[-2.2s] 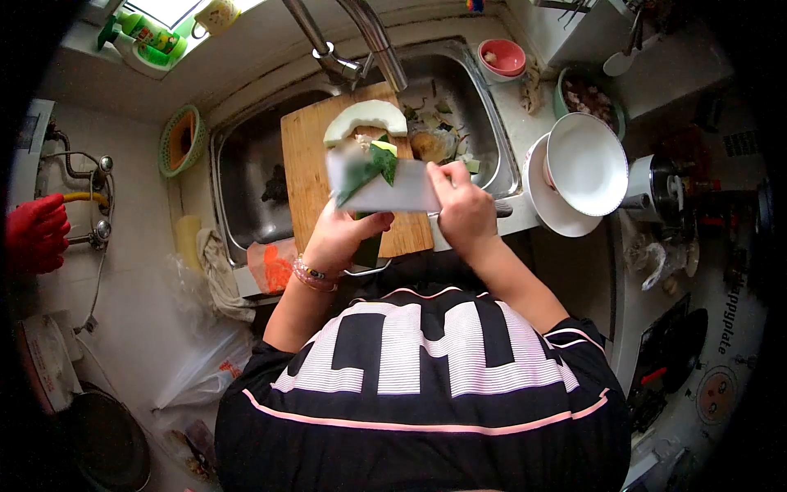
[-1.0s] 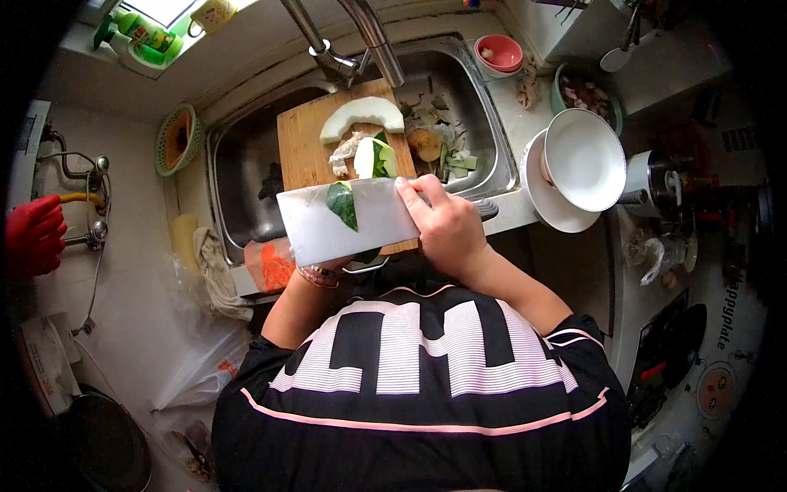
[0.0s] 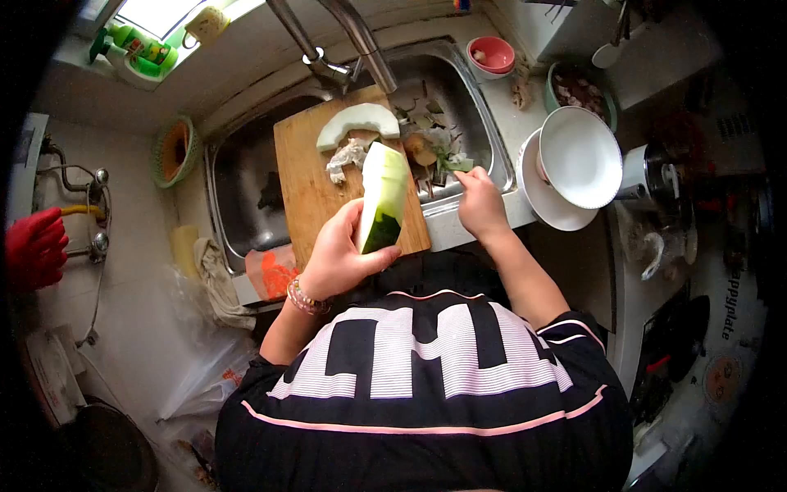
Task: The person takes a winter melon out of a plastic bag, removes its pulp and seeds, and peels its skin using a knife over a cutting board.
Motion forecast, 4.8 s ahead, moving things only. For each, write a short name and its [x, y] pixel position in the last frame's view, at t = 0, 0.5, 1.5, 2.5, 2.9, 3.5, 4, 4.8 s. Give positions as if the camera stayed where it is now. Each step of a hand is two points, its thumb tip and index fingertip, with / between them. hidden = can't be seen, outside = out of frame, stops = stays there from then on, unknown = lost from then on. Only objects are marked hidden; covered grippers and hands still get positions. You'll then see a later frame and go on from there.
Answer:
steel cleaver: [443, 164] [351, 239] [401, 159] [373, 194] [386, 194] [373, 217] [345, 273] [390, 174]
curved winter melon slice with green skin: [384, 197] [376, 178] [371, 208] [375, 190] [377, 157] [376, 173] [377, 189] [385, 218]
left hand: [396, 244]/[383, 208] [333, 200]/[366, 183] [379, 222]/[374, 185] [393, 241]/[387, 199] [391, 238]/[380, 184] [359, 203]/[376, 185] [345, 166]/[384, 177] [358, 175]/[389, 184]
right hand: [461, 187]/[452, 172] [416, 221]/[402, 193] [450, 190]/[438, 168] [440, 188]/[427, 170] [445, 198]/[432, 173] [434, 212]/[420, 182] [406, 245]/[391, 214] [457, 198]/[444, 174]

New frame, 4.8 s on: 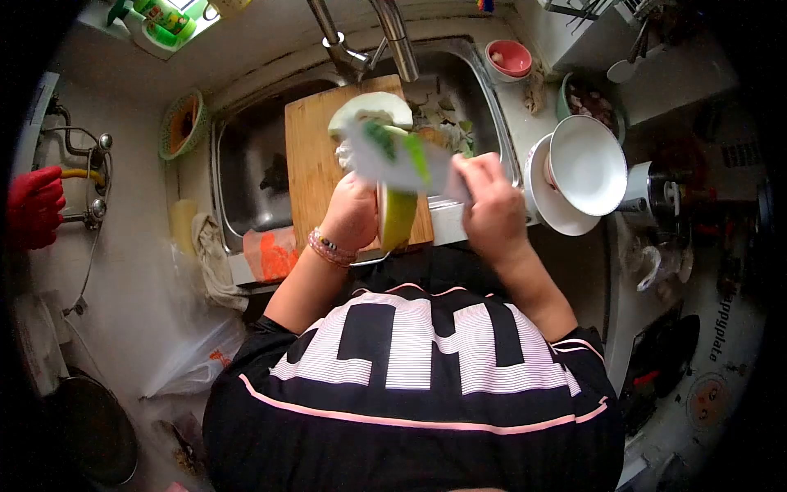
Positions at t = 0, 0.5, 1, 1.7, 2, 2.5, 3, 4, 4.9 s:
steel cleaver: [406, 160] [368, 238] [394, 201] [372, 192] [440, 144] [443, 136] [475, 119] [360, 221] [405, 176]
curved winter melon slice with green skin: [396, 203] [393, 161] [389, 151] [386, 144] [381, 181] [323, 115] [329, 149] [387, 149] [389, 179]
left hand: [374, 158]/[403, 170] [376, 145]/[400, 159] [371, 162]/[398, 150] [352, 178]/[369, 162] [365, 174]/[383, 157] [334, 137]/[322, 104] [309, 123]/[339, 96] [413, 195]/[411, 164] [389, 218]/[391, 197]
right hand: [470, 190]/[459, 164] [436, 213]/[424, 188] [459, 186]/[452, 165] [445, 187]/[435, 165] [469, 176]/[460, 167] [464, 186]/[459, 174] [480, 169]/[475, 161] [421, 202]/[413, 175] [452, 184]/[444, 167]

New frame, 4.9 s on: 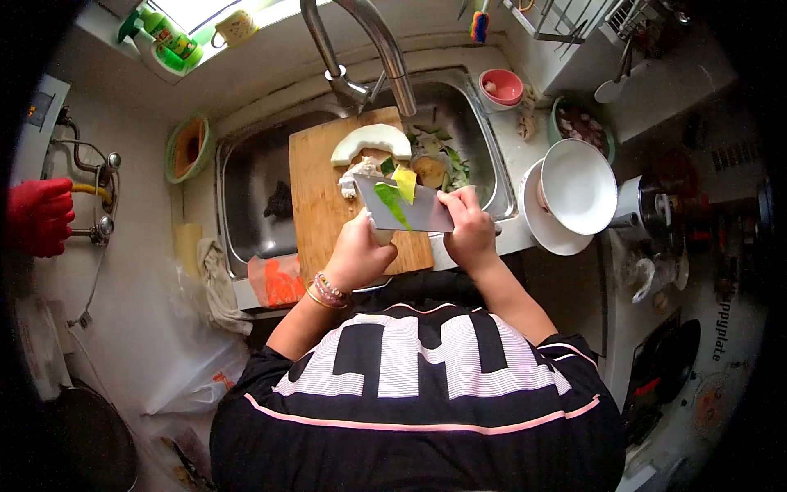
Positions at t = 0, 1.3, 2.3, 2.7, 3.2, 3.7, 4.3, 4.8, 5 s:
steel cleaver: [406, 205] [376, 219] [376, 227] [396, 187] [397, 195] [438, 179] [442, 199] [493, 194] [502, 202]
curved winter melon slice with green skin: [391, 209] [410, 181] [396, 179] [378, 214] [382, 218] [368, 226] [334, 242] stops
left hand: [391, 245]/[392, 226] [381, 242]/[390, 219] [384, 233]/[383, 206] [392, 230]/[383, 208] [388, 245]/[383, 220] [354, 269]/[348, 218] [405, 249]/[393, 203] [478, 236]/[481, 189] [488, 220]/[488, 179]
right hand: [450, 213]/[441, 197] [438, 225]/[429, 201] [438, 225]/[430, 204] [442, 206]/[445, 188] [449, 217]/[440, 200] [471, 213]/[464, 205] [476, 221]/[478, 217] [504, 224]/[506, 223] [501, 225]/[503, 227]

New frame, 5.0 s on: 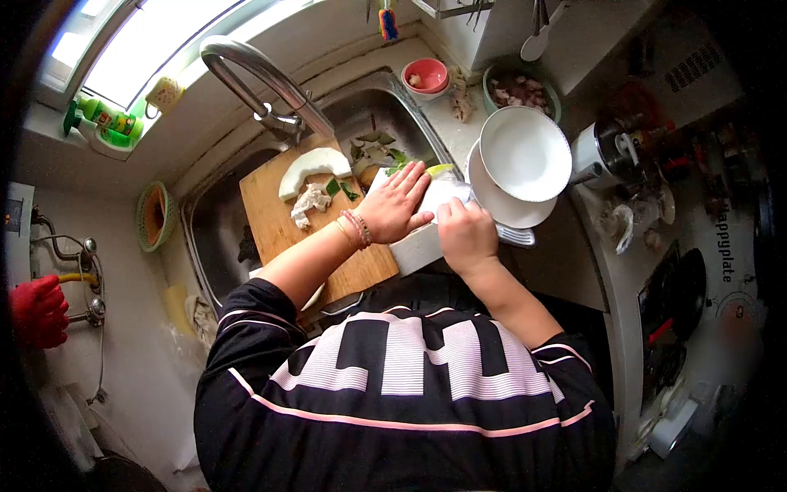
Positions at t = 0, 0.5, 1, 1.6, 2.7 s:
steel cleaver: [440, 194] [426, 208] [363, 250] [380, 208] [304, 223]
curved white winter melon slice: [312, 162] [312, 162] [312, 162] [312, 162] [244, 178]
left hand: [432, 216]/[424, 175] [403, 189]/[407, 166] [324, 298]/[295, 271] [300, 315]/[293, 292] [250, 190]/[240, 190]
right hand: [445, 218]/[448, 219] [444, 222]/[445, 223] [403, 263]/[397, 257] [405, 233]/[400, 224] [332, 242]/[323, 237]

